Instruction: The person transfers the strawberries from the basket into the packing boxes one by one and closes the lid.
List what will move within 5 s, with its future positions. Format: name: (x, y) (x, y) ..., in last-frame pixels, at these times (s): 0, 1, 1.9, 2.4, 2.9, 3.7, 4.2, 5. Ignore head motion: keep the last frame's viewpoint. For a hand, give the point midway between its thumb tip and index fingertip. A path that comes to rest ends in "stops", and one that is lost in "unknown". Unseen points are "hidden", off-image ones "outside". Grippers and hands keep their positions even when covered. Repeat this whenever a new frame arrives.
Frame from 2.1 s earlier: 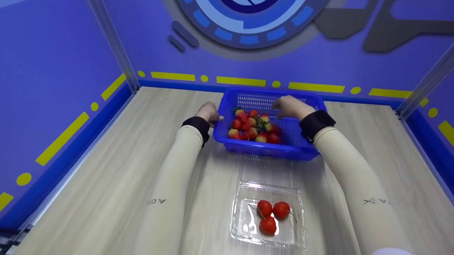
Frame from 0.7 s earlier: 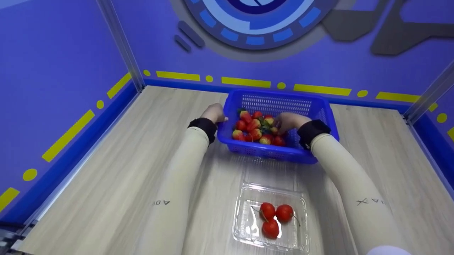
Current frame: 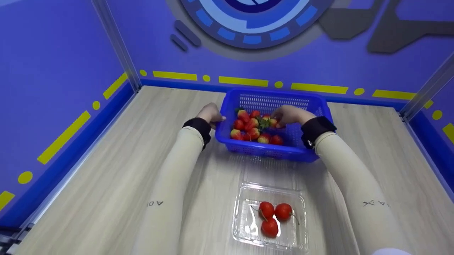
large red and yellow strawberry: (275, 123) (293, 115) (295, 189) (292, 221) (289, 229) (284, 229) stops
left hand: (225, 122) (227, 108) (243, 168) (241, 189) (244, 199) (244, 200) (241, 194) unknown
right hand: (277, 125) (294, 119) (295, 192) (292, 224) (290, 230) (289, 231) (289, 226) unknown

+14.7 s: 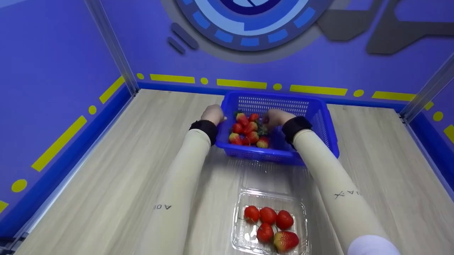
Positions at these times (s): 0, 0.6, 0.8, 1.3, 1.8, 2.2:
large strawberry with spreading leaves: (265, 124) (265, 126) (266, 126) (269, 129) (278, 116) hidden
left hand: (225, 119) (226, 119) (225, 120) (224, 120) (223, 104) unknown
right hand: (267, 130) (267, 133) (267, 133) (271, 133) (277, 121) unknown

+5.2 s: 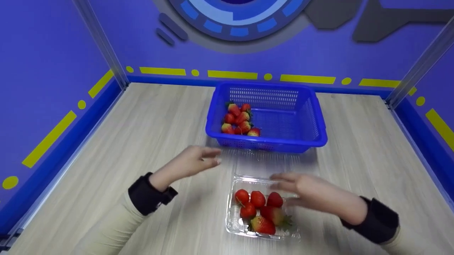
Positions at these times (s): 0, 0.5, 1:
left hand: (224, 159) (213, 100) unknown
right hand: (278, 199) (284, 128) unknown

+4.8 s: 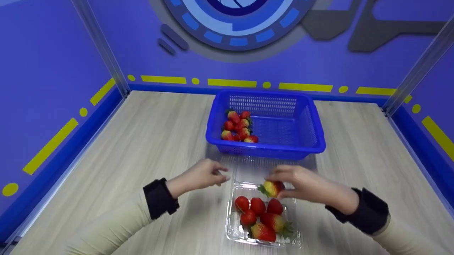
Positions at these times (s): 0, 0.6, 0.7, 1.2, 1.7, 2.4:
plump strawberry with green leaves: (274, 188) (274, 208) (274, 210) (263, 215) stops
left hand: (231, 177) (235, 199) stops
right hand: (272, 191) (274, 211) (273, 213) (262, 219) (260, 220) unknown

